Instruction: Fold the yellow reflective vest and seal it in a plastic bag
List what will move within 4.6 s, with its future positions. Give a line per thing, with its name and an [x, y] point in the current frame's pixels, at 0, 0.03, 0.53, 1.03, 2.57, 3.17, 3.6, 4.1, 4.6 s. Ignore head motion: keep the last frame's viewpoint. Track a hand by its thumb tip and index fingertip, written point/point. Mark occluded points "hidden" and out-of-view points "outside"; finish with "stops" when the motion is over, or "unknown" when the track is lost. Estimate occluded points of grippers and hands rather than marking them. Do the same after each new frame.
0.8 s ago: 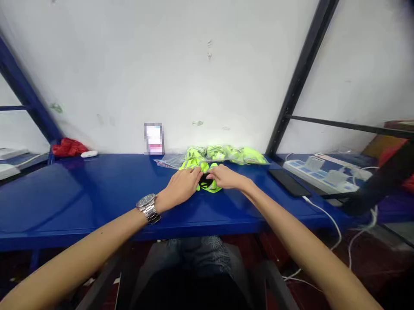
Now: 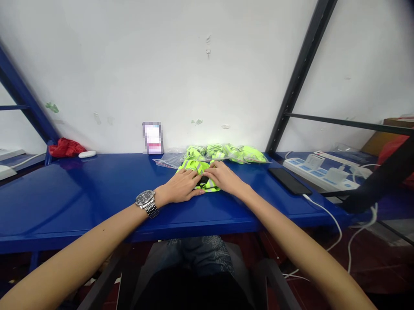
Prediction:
yellow reflective vest: [202, 176] [201, 176] [202, 178] [199, 178] [193, 185] [196, 182] [201, 165] stops
left hand: [205, 192]/[201, 180] [204, 192]/[201, 180] [204, 177]/[197, 183] [200, 174]/[196, 175] [197, 173]/[195, 178] [190, 192]/[194, 174] [199, 165]/[196, 152] [207, 158]/[204, 153] [207, 161]/[202, 156]

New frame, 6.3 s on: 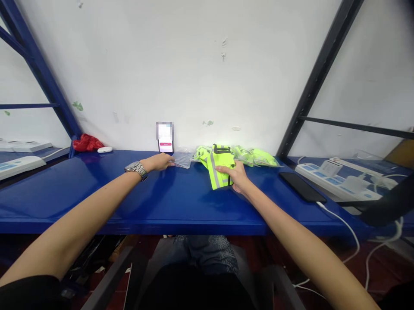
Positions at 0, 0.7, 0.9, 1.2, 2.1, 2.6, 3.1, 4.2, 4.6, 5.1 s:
yellow reflective vest: [219, 166] [213, 177] [215, 173] [213, 179] [209, 187] [217, 180] [218, 168] [218, 188] [212, 181] [214, 184]
clear plastic zip bag: [182, 159] [177, 169] [179, 169] [178, 168] [173, 183] [179, 180] [175, 167] [176, 175] [173, 168] [178, 171]
left hand: [175, 164]/[174, 164] [203, 176]/[204, 177] [199, 175]/[200, 180] [197, 176]/[193, 177] [189, 193]/[201, 169] [192, 192]/[203, 165] [200, 184]/[198, 151] [205, 189]/[225, 168] [206, 185]/[213, 160] [209, 188]/[212, 175]
right hand: [216, 168]/[219, 163] [215, 177]/[210, 172] [218, 175]/[212, 170] [215, 178]/[209, 173] [214, 189]/[207, 184] [226, 178]/[214, 175] [220, 169]/[219, 165] [212, 191]/[210, 186] [205, 190]/[207, 173] [208, 190]/[216, 186]

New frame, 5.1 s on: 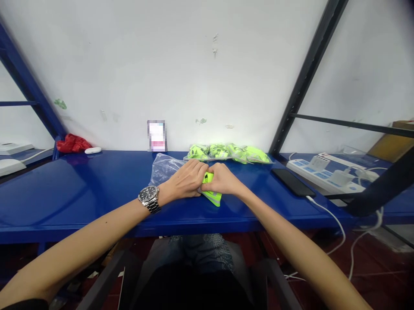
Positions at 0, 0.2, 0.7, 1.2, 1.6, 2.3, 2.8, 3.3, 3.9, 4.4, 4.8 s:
yellow reflective vest: [207, 183] [207, 183] [206, 184] [204, 181] [203, 183] [200, 180] [195, 178] [185, 171] stops
clear plastic zip bag: [169, 171] [170, 170] [172, 171] [173, 174] [173, 171] [174, 170] [176, 168] [180, 170] stops
left hand: [203, 187]/[205, 174] [203, 186]/[207, 170] [208, 188]/[209, 172] [211, 185]/[210, 170] [208, 188]/[209, 169] [206, 186]/[208, 167] [206, 184]/[208, 165] [204, 182]/[209, 169] [209, 182]/[212, 169] [208, 189]/[213, 175] [206, 185]/[211, 177]
right hand: [201, 189]/[209, 185] [203, 188]/[204, 185] [202, 188]/[204, 185] [203, 183]/[205, 182] [205, 189]/[199, 184] [200, 183]/[198, 180] [198, 180]/[196, 180] [203, 175]/[202, 178] [205, 176]/[204, 177] [201, 183]/[203, 158] [201, 174]/[198, 174]

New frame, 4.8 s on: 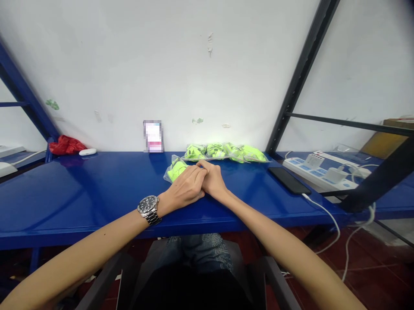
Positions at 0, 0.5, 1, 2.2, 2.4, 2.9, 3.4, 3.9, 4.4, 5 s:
yellow reflective vest: [182, 172] [180, 172] [190, 166] [176, 169] [174, 169] [191, 172] [197, 168] [207, 167] [204, 174] [204, 175]
clear plastic zip bag: [180, 171] [179, 171] [189, 165] [177, 170] [176, 170] [191, 170] [197, 165] [207, 164] [204, 171] [203, 173]
left hand: [204, 185]/[208, 177] [204, 187]/[207, 180] [217, 191]/[218, 172] [197, 181]/[201, 174] [201, 189]/[202, 170] [194, 165]/[190, 162] [196, 154]/[191, 149] [195, 152]/[194, 153] [197, 152]/[196, 154] [194, 153]/[194, 154]
right hand: [198, 174]/[196, 174] [199, 186]/[195, 165] [203, 174]/[203, 170] [190, 175]/[196, 172] [190, 176]/[194, 170] [204, 167]/[200, 161] [218, 149]/[211, 144] [218, 141]/[213, 139] [205, 155]/[201, 150] [200, 154]/[198, 154]

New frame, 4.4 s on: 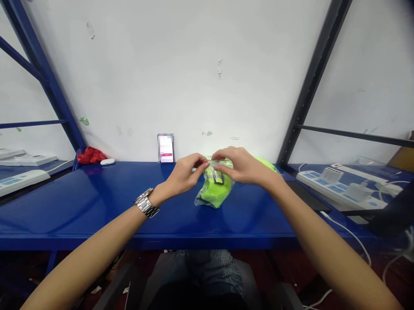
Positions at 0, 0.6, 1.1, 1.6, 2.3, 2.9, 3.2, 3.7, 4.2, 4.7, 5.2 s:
left hand: [208, 165]/[207, 167] [205, 166]/[206, 166] [204, 166]/[205, 167] [204, 167]/[205, 170] [209, 170]/[210, 168] [208, 166]/[206, 163] [211, 167]/[211, 168] [216, 170]/[215, 173] stops
right hand: [216, 168]/[212, 163] [212, 167]/[210, 166] [211, 165]/[209, 168] [213, 166]/[210, 169] [215, 165]/[216, 170] [222, 168]/[222, 168] [219, 164]/[217, 163] [224, 170]/[222, 171] [224, 173]/[223, 173] [225, 172]/[222, 173] [225, 169]/[222, 171]

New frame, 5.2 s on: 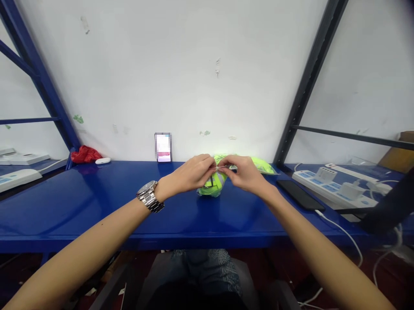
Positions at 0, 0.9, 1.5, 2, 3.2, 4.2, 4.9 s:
yellow reflective vest: [212, 182] [211, 181] [208, 183] [206, 185] [192, 191] [181, 165] [179, 163]
clear plastic zip bag: [212, 180] [211, 180] [208, 182] [206, 184] [192, 192] [181, 165] [178, 163]
bagged yellow vest: hidden hidden hidden [203, 164] [203, 164] [204, 161] [210, 182]
left hand: [214, 170]/[213, 173] [211, 170]/[210, 176] [213, 175]/[212, 179] [202, 184]/[198, 188] [187, 216]/[191, 193] [173, 176]/[184, 165] [209, 187]/[205, 185]
right hand: [222, 169]/[219, 171] [219, 170]/[217, 174] [224, 172]/[217, 175] [227, 177]/[220, 179] [206, 206]/[200, 211] [217, 174]/[204, 158] [226, 188]/[230, 196]

